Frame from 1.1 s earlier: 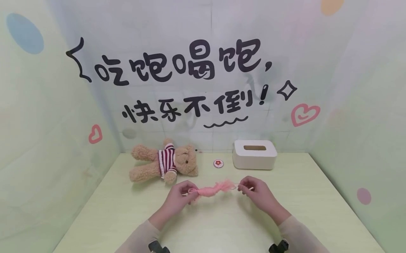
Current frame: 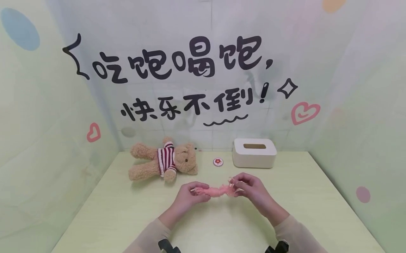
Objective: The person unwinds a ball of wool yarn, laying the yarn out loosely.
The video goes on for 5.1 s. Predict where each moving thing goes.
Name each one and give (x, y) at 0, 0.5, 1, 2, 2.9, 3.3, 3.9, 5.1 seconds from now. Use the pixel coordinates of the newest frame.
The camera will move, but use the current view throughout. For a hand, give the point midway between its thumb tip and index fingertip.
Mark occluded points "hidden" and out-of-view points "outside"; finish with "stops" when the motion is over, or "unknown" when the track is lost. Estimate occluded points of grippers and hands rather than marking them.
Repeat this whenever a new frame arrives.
pink wool yarn skein: (215, 191) (221, 192) (204, 183) (208, 196) (195, 179) (189, 177) (203, 181) (198, 177)
left hand: (209, 191) (208, 192) (200, 186) (203, 195) (187, 180) (183, 178) (194, 181) (190, 177)
right hand: (233, 183) (233, 188) (236, 181) (253, 170) (285, 177) (298, 182) (236, 189) (232, 200)

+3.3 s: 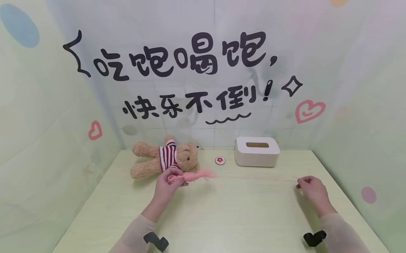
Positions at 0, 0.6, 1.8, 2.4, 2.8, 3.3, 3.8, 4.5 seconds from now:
pink wool yarn skein: (191, 176) (205, 180) (200, 177) (205, 176) (193, 171) (187, 172) (177, 169) (197, 179)
left hand: (184, 178) (196, 181) (192, 176) (198, 183) (184, 174) (176, 174) (167, 171) (190, 180)
right hand: (302, 182) (239, 189) (235, 200) (234, 193) (249, 188) (272, 181) (298, 181) (255, 185)

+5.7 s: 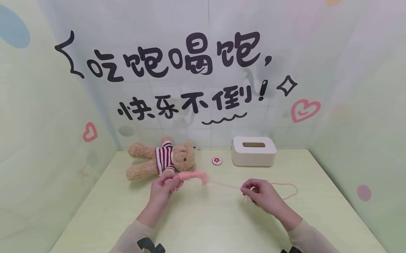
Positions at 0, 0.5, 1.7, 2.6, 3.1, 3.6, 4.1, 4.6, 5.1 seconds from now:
pink wool yarn skein: (188, 176) (187, 178) (180, 174) (199, 178) (192, 178) (193, 180) (191, 177) (190, 190) (185, 179)
left hand: (180, 180) (175, 180) (170, 176) (189, 181) (183, 181) stops
right hand: (242, 192) (255, 196) (287, 188) (220, 198) (247, 190) (266, 188) (278, 182) (289, 175) (298, 171)

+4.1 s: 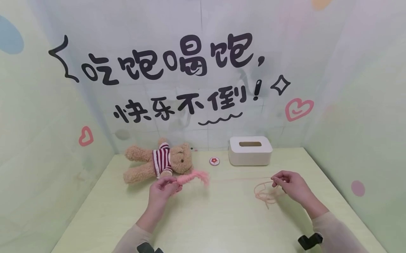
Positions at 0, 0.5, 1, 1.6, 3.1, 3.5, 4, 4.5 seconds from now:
pink wool yarn skein: (188, 178) (188, 191) (182, 180) (192, 183) (213, 188) (209, 189) (204, 190) (192, 183)
left hand: (177, 183) (179, 185) (177, 183) (186, 186) (211, 193) (207, 190) (198, 185) (189, 182)
right hand: (275, 180) (285, 172) (294, 168) (273, 188) (213, 183) (210, 181) (216, 187) (228, 187)

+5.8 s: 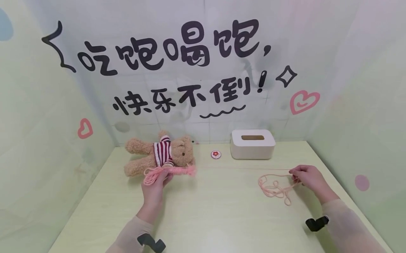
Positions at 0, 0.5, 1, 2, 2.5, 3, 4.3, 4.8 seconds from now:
pink wool yarn skein: (171, 171) (182, 174) (194, 178) (186, 182) (173, 177) (176, 176) (174, 171) (155, 161)
right hand: (294, 173) (282, 170) (222, 185) (247, 172) (280, 175) (287, 175) (267, 195) (296, 189)

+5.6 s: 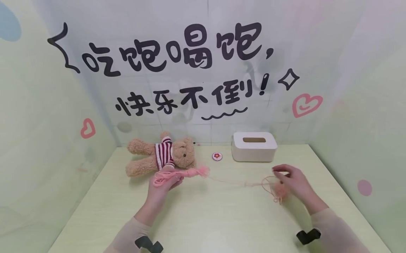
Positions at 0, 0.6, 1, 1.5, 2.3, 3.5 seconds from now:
pink wool yarn skein: (181, 174) (192, 180) (174, 170) (163, 166) (192, 180) (160, 173)
left hand: (180, 174) (190, 180) (174, 171) (161, 167) (190, 182) unknown
right hand: (275, 172) (226, 187) (255, 182) (280, 189) (218, 189) (279, 181)

